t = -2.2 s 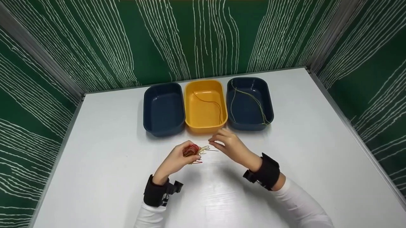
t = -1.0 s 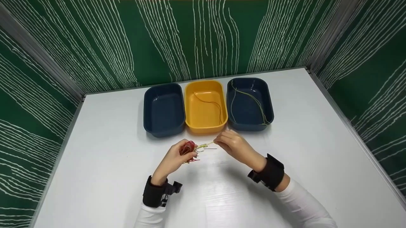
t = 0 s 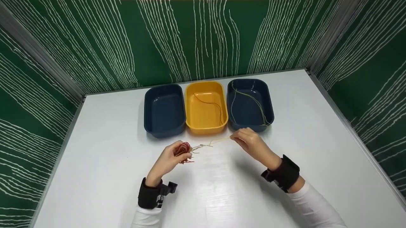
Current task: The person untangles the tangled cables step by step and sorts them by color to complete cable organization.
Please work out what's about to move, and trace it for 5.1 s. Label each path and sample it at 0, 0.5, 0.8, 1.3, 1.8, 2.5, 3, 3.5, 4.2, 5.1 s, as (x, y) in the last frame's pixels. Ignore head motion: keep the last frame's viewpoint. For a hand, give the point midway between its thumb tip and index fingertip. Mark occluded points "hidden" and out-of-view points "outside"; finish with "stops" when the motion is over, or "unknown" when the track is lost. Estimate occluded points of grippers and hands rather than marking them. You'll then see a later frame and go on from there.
tangled bundle of cables: (183, 151) (166, 147) (159, 149) (163, 150) (166, 150) (168, 152) (169, 151) (170, 151) (175, 151) (182, 149)
yellow-green cable: (213, 142) (239, 128) (246, 122) (242, 116) (246, 105) (250, 101) (249, 102) (248, 111) stops
left hand: (199, 151) (182, 147) (174, 147) (178, 148) (181, 148) (181, 150) (182, 150) (184, 150) (187, 149) (196, 146)
right hand: (240, 137) (260, 129) (271, 125) (274, 123) (282, 116) (283, 114) (281, 113) (276, 112) (269, 114) (218, 144)

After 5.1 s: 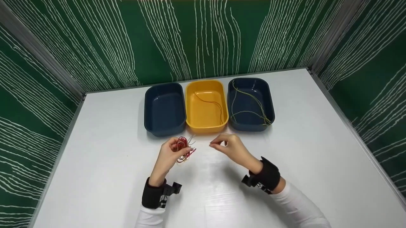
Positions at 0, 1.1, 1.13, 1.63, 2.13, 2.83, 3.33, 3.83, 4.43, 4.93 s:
tangled bundle of cables: (182, 148) (184, 146) (185, 146) (183, 146) (178, 146) (169, 146) (167, 147) (169, 147) (166, 148) (152, 147)
red cable: (190, 153) (193, 151) (193, 151) (195, 152) (197, 152) (194, 153) (198, 147) (204, 144) (208, 141) (219, 138)
yellow-green cable: hidden hidden hidden hidden hidden hidden hidden (170, 140) (166, 139) (157, 138)
left hand: (196, 145) (199, 143) (199, 143) (198, 143) (192, 142) (183, 140) (180, 141) (179, 141) (175, 142) (159, 142)
right hand: (219, 143) (207, 147) (207, 147) (208, 149) (215, 148) (218, 153) (228, 146) (236, 143) (249, 137) (272, 127)

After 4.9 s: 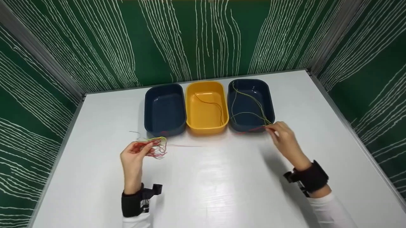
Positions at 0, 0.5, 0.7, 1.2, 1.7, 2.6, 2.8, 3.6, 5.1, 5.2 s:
tangled bundle of cables: (152, 148) (157, 148) (160, 149) (161, 149) (161, 150) (162, 150) (162, 150) (165, 151) (177, 150) (180, 149)
red cable: (219, 139) (226, 134) (224, 135) (224, 121) (221, 112) (205, 118) (204, 118) (198, 124) (197, 117) (197, 117)
yellow-green cable: (157, 138) (160, 140) (163, 141) (164, 141) (163, 141) (164, 142) (164, 142) (166, 143) (182, 143) (185, 142)
left hand: (159, 142) (162, 143) (165, 143) (166, 143) (167, 143) (169, 144) (169, 144) (171, 144) (186, 144) (188, 144)
right hand: (273, 128) (274, 124) (271, 126) (271, 121) (259, 116) (239, 118) (236, 118) (227, 117) (228, 125) (226, 129)

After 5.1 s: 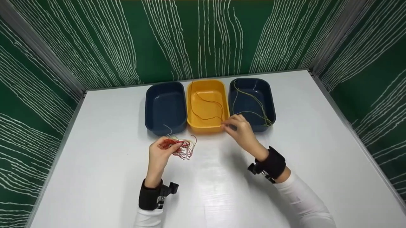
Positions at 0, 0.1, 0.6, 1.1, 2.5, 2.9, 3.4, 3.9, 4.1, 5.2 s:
tangled bundle of cables: (178, 148) (181, 148) (189, 148) (191, 148) (178, 148) (176, 148) (165, 147) (166, 147) stops
yellow-green cable: (183, 141) (186, 141) (195, 142) (200, 143) (214, 132) (222, 132) (241, 115) (240, 114) (244, 111) (260, 95)
red cable: hidden hidden hidden hidden (192, 144) (190, 145) (179, 143) stops
left hand: (187, 142) (189, 143) (196, 143) (199, 142) (186, 142) (184, 143) (172, 142) stops
right hand: (229, 125) (227, 128) (217, 139) (213, 143) (244, 127) (255, 124) (271, 119) (278, 118) (280, 117) (288, 111)

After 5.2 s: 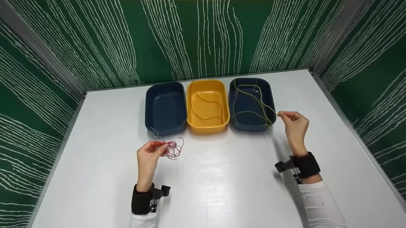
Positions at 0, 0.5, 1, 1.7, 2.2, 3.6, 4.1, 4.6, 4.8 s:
tangled bundle of cables: (168, 149) (169, 149) (171, 149) (174, 149) (183, 149) (196, 150) (191, 149) stops
yellow-green cable: (259, 95) (257, 97) (256, 100) (253, 104) stops
red cable: (182, 144) (183, 144) (184, 145) (187, 144) (197, 146) (209, 153) (210, 151) (211, 146) (213, 143)
left hand: (174, 143) (175, 143) (177, 143) (180, 142) (189, 142) (204, 144) (199, 144) (195, 144) (194, 143)
right hand: (288, 111) (284, 112) (281, 113) (279, 112) (251, 122) (221, 142) (227, 140) (236, 136) (239, 134)

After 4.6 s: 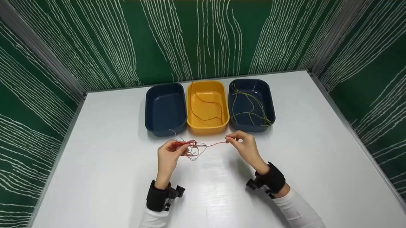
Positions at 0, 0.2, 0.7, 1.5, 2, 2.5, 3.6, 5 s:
tangled bundle of cables: (188, 149) (189, 148) (182, 146) (159, 145) (161, 145) (163, 145) (165, 146) (174, 145)
red cable: (211, 146) (213, 142) (213, 138) (225, 131) (220, 121) (219, 114) (208, 110) (204, 109)
left hand: (194, 143) (194, 143) (188, 141) (163, 141) (166, 141) (167, 141) (169, 141) (178, 139)
right hand: (236, 136) (239, 133) (248, 129) (269, 124) (267, 123) (260, 120) (237, 114) (227, 120)

